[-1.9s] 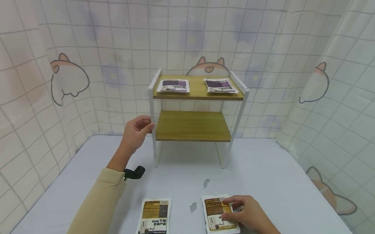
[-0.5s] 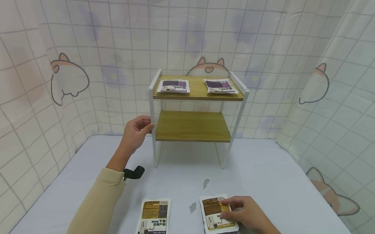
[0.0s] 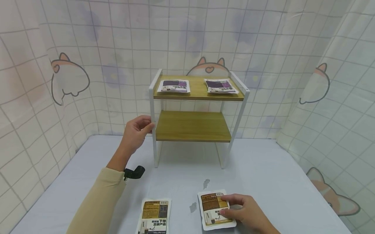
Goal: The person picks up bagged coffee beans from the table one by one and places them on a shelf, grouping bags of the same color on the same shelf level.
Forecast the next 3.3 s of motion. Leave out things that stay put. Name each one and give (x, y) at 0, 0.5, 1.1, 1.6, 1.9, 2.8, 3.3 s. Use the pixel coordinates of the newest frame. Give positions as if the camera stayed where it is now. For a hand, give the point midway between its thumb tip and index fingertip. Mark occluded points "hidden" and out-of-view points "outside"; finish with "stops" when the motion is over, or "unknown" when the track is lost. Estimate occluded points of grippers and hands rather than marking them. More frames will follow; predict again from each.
brown-labeled white coffee bag: (216, 209) (215, 205) (214, 197) (214, 190) (213, 185) (213, 172) (214, 164)
right hand: (218, 201) (217, 198) (217, 191) (217, 185) (216, 181) (217, 168) (218, 162)

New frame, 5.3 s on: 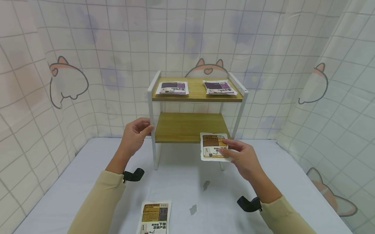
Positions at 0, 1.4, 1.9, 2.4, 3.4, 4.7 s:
brown-labeled white coffee bag: (215, 147) (212, 141) (212, 139) (213, 138) (213, 137) (213, 132)
right hand: (219, 143) (217, 140) (216, 138) (217, 137) (213, 140) (213, 136)

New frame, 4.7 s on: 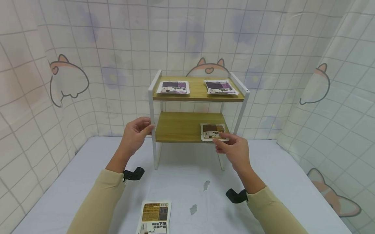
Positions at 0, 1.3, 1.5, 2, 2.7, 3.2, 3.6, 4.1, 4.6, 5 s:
right hand: (214, 136) (214, 136) (214, 136) (214, 135) (214, 134) (213, 136) (206, 148) (191, 171) (178, 192) (172, 203)

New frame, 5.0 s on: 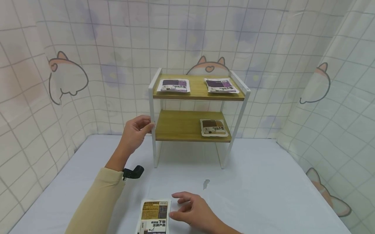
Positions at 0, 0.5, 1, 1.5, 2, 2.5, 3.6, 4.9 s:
right hand: (171, 202) (165, 211) (161, 211) (158, 211) (158, 212) (157, 212) (158, 212) (161, 213)

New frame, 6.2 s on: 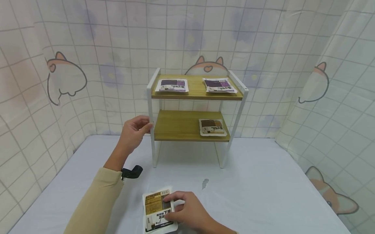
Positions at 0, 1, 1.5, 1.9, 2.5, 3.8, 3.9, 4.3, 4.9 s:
yellow-brown-labeled white coffee bag: (159, 211) (163, 200) (164, 193) (165, 189) (169, 176) (172, 157) (172, 156) (171, 151) (171, 148)
right hand: (165, 206) (169, 195) (170, 189) (171, 184) (174, 174) (178, 155) (178, 154) (177, 150) (178, 145)

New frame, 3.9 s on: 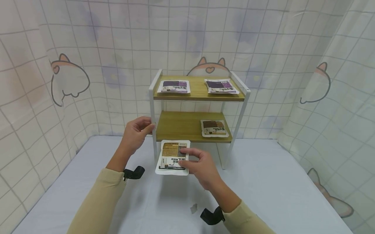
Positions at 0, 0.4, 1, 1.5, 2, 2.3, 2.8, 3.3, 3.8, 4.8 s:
yellow-brown-labeled white coffee bag: (173, 157) (173, 152) (173, 149) (173, 145) (173, 142) (173, 140) (173, 139) (172, 139) (172, 140) (174, 135)
right hand: (179, 155) (179, 150) (180, 146) (179, 144) (179, 142) (179, 140) (179, 138) (177, 143) (175, 144) (177, 141)

